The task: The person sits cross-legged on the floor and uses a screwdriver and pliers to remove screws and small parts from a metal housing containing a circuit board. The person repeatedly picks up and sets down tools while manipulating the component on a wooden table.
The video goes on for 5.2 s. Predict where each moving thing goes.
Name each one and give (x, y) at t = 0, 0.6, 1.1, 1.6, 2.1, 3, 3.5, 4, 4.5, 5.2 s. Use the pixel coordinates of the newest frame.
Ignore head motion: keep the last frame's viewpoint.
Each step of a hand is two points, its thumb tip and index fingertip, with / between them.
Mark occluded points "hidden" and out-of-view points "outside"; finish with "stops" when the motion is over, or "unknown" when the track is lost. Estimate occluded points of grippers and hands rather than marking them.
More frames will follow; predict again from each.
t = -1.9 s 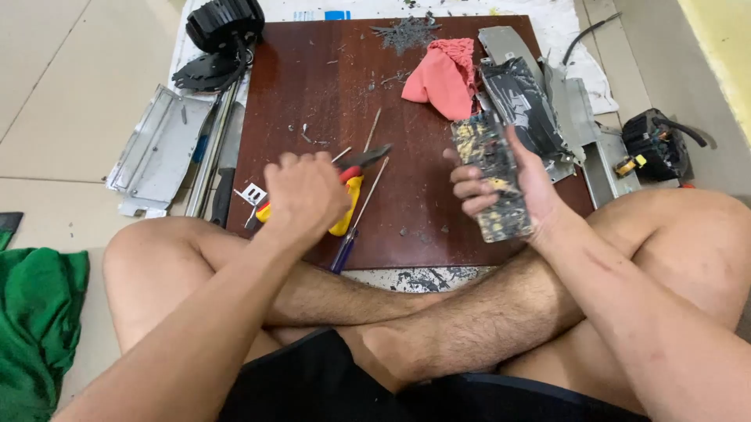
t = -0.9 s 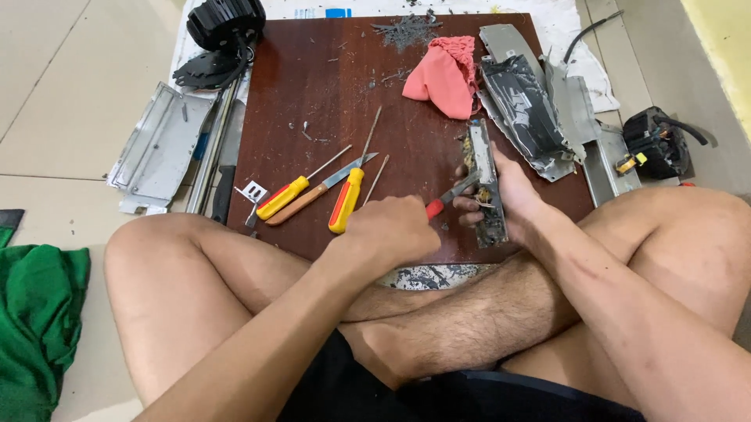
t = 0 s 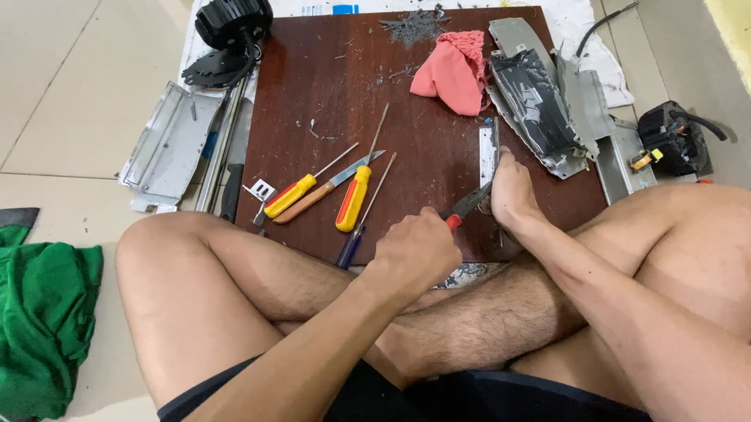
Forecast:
red and black pliers: (455, 219) (415, 204) (378, 204) (372, 214) (341, 234) (341, 234) (341, 234) (401, 224) (374, 227) (374, 227)
green circuit board: (495, 176) (497, 177) (478, 157) stops
small metal heat sink strip: (486, 157) (446, 140) (438, 185) (463, 176) (445, 170) (425, 194) (460, 183) (463, 174) (485, 171) (479, 170)
long yellow and red screwdriver: (361, 178) (361, 178) (361, 178) (356, 179) (359, 179) (359, 179) (359, 179) (359, 179) (357, 182) (399, 239)
blue-handled screwdriver: (359, 225) (359, 225) (359, 225) (359, 225) (359, 225) (359, 225) (359, 225) (401, 200) (412, 196) (412, 196)
left hand: (451, 235)/(429, 236) (405, 217)/(390, 212) (358, 205)/(358, 190) (353, 214)/(350, 206) (435, 179)/(426, 181) (424, 199)/(428, 207) (418, 212)/(400, 195) (413, 226)/(393, 211) (354, 201)/(337, 202) (393, 263)/(393, 235)
right hand: (502, 145)/(482, 169) (470, 163)/(512, 163) (453, 179)/(450, 189) (484, 176)/(475, 181) (464, 173)/(457, 173) (438, 199)/(436, 196) (463, 170)/(453, 177) (471, 164)/(450, 170) (499, 145)/(470, 168) (494, 143)/(464, 173)

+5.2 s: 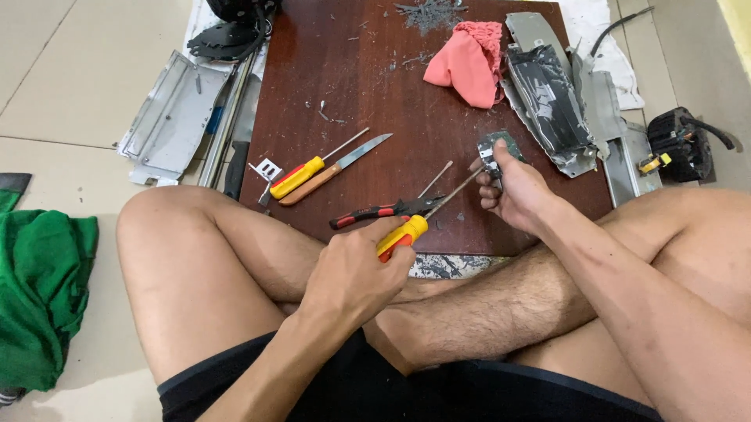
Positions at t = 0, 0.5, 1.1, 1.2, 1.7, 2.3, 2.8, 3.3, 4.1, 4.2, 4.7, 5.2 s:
small metal heat sink strip: (490, 165) (491, 163) (493, 161) (494, 160) (498, 161) (499, 163) (505, 161) (507, 161) (515, 160) (515, 161) (512, 159) (467, 188)
long yellow and red screwdriver: (413, 227) (412, 228) (430, 224) (425, 224) (420, 229) (411, 221) (423, 245) (428, 244) (437, 226) (429, 218) (421, 228) (373, 153)
left hand: (404, 251)/(404, 225) (403, 255)/(404, 224) (412, 214)/(422, 236) (403, 222)/(419, 242) (419, 244)/(398, 225) (407, 235)/(388, 229) (427, 277)/(402, 256) (406, 250)/(418, 269) (460, 241)/(419, 240) (423, 238)/(409, 210) (408, 213)/(421, 238) (396, 174)/(381, 164)
right hand: (507, 138)/(475, 167) (507, 137)/(476, 165) (503, 136)/(480, 172) (506, 135)/(482, 170) (507, 139)/(484, 170) (509, 137)/(484, 169) (516, 139)/(485, 169) (518, 135)/(488, 167) (525, 136)/(494, 164) (526, 136)/(494, 166) (532, 140)/(497, 167) (478, 178)/(461, 184)

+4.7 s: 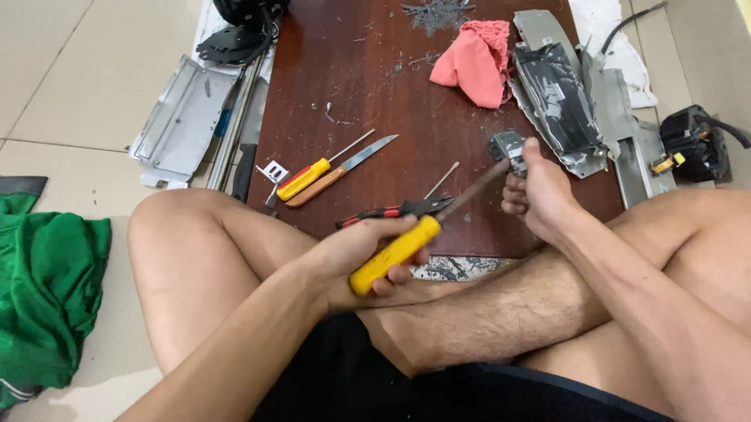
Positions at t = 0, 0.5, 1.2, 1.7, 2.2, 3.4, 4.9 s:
small metal heat sink strip: (518, 159) (472, 189) (456, 202) (451, 204) (448, 205) (448, 208) (285, 211)
long yellow and red screwdriver: (425, 230) (377, 154) stops
left hand: (412, 215)/(425, 240) (401, 175)/(385, 165) (462, 175)/(449, 186) (457, 176)/(443, 187) (452, 179)/(439, 192) (449, 183)/(437, 195) (266, 183)/(289, 184)
right hand: (538, 140)/(502, 168) (483, 179)/(466, 185) (461, 186)/(459, 205) (458, 194)/(453, 203) (454, 205)/(451, 196) (452, 206)/(451, 205) (276, 159)/(280, 161)

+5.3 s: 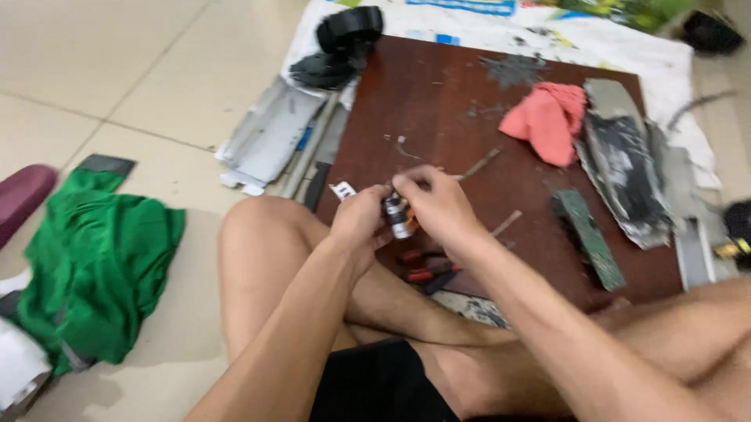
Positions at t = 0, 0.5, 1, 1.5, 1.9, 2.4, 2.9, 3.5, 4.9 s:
red and black pliers: (432, 265) (468, 237) (397, 173) (368, 173) (387, 192) stops
small metal heat sink strip: (398, 215) (558, 223) (513, 239) (495, 247) (492, 244) (492, 230) (493, 233) (490, 236) (499, 230)
long yellow and red screwdriver: (472, 171) (472, 171) (463, 185) (444, 186) (412, 176) stops
blue-handled screwdriver: (455, 268) (455, 268) (455, 268) (455, 268) (455, 268) (448, 251) (467, 265) (480, 265) (504, 248)
short yellow and red screwdriver: (380, 186) (380, 186) (380, 186) (348, 195) (369, 187) stops
wooden-handled knife: (397, 183) (397, 183) (412, 169) (400, 163) (400, 170) stops
left hand: (393, 183)/(391, 194) (452, 263)/(445, 232) (391, 182)/(377, 182) (400, 198)/(390, 183) (449, 216)/(411, 193) (443, 259)/(437, 255) (451, 306)/(448, 284) (470, 286)/(469, 273) (496, 294)/(489, 256)
right hand: (393, 180)/(398, 182) (553, 222)/(543, 228) (512, 236)/(509, 243) (495, 249)/(500, 249) (489, 248)/(495, 246) (497, 242)/(497, 229) (500, 242)/(501, 232) (497, 244)/(497, 235) (502, 238)/(504, 230)

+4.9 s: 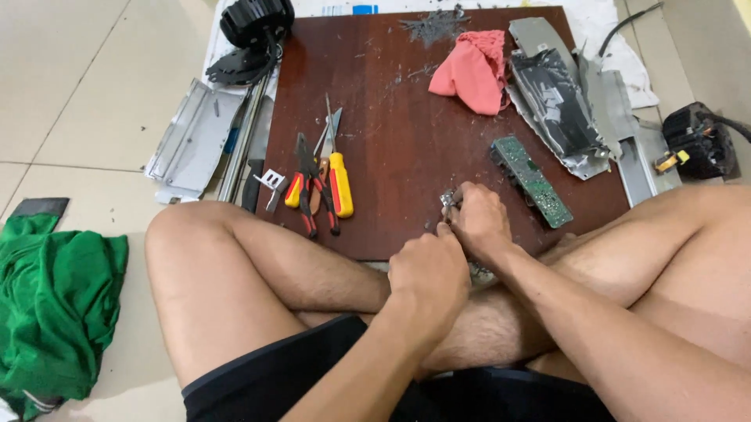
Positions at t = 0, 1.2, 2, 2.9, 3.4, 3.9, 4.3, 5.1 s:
small metal heat sink strip: (449, 205) (451, 204) (450, 206) (448, 204) (447, 203) (448, 204) (455, 200) (464, 194)
blue-handled screwdriver: (445, 222) (441, 217) (435, 221) (450, 190) (432, 216) (435, 212) (440, 208) (428, 214)
left hand: (445, 268)/(437, 232) (445, 246)/(437, 232) (431, 253)/(432, 242) (444, 218)/(449, 216) (425, 243)/(428, 232) (417, 241)/(425, 236) (425, 235)/(431, 232) (466, 230)/(457, 228)
right hand: (452, 213)/(454, 204) (452, 217)/(456, 206) (451, 221)/(455, 210) (453, 213)/(455, 206) (448, 215)/(453, 206) (451, 218)/(454, 207) (453, 214)/(462, 203) (458, 208)/(473, 198)

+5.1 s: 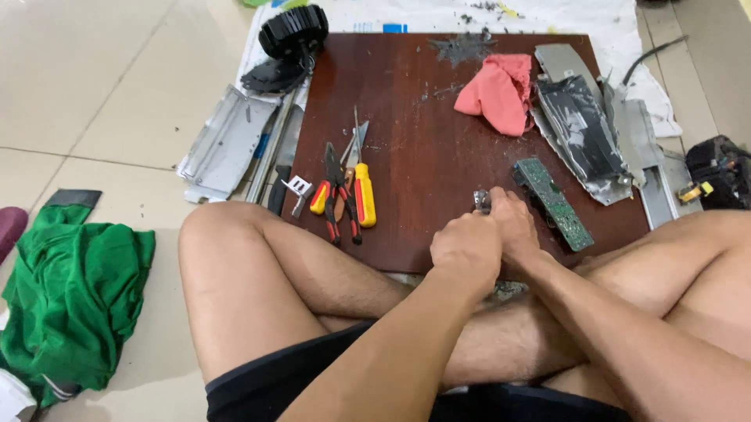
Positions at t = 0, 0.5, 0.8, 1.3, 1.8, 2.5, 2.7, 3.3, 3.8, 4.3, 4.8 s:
red and black pliers: (337, 192) (337, 192) (337, 192) (337, 192) (337, 192) (337, 192) (337, 192) (337, 181) (347, 180) (469, 215) (469, 217)
small metal heat sink strip: (482, 203) (481, 215) (474, 215) (471, 213) (472, 215) (473, 215) (477, 216) (496, 211) (499, 206) (498, 199) (498, 198)
blue-handled screwdriver: (451, 218) (444, 221) (449, 234) (455, 235) (457, 232) (402, 211) (409, 219) stops
short yellow and red screwdriver: (322, 189) (322, 189) (322, 189) (322, 189) (322, 189) (322, 189) (322, 189) (322, 189) (330, 169) (344, 169) (344, 169)
left hand: (485, 238)/(475, 235) (435, 256)/(442, 236) (434, 267)/(445, 252) (460, 282)/(454, 251) (452, 267)/(450, 246) (393, 245)/(398, 218) (394, 223)/(386, 215) (349, 192)/(315, 181) (344, 192)/(316, 191) (448, 236)/(440, 225) (449, 236)/(440, 229)
right hand: (476, 217)/(491, 208) (496, 221)/(489, 209) (479, 222)/(481, 213) (477, 221)/(478, 213) (481, 222)/(479, 216) (475, 223)/(473, 208) (478, 221)/(481, 213) (498, 195)/(483, 190) (506, 190)/(502, 186) (509, 185)/(492, 191) (509, 182)/(491, 190)

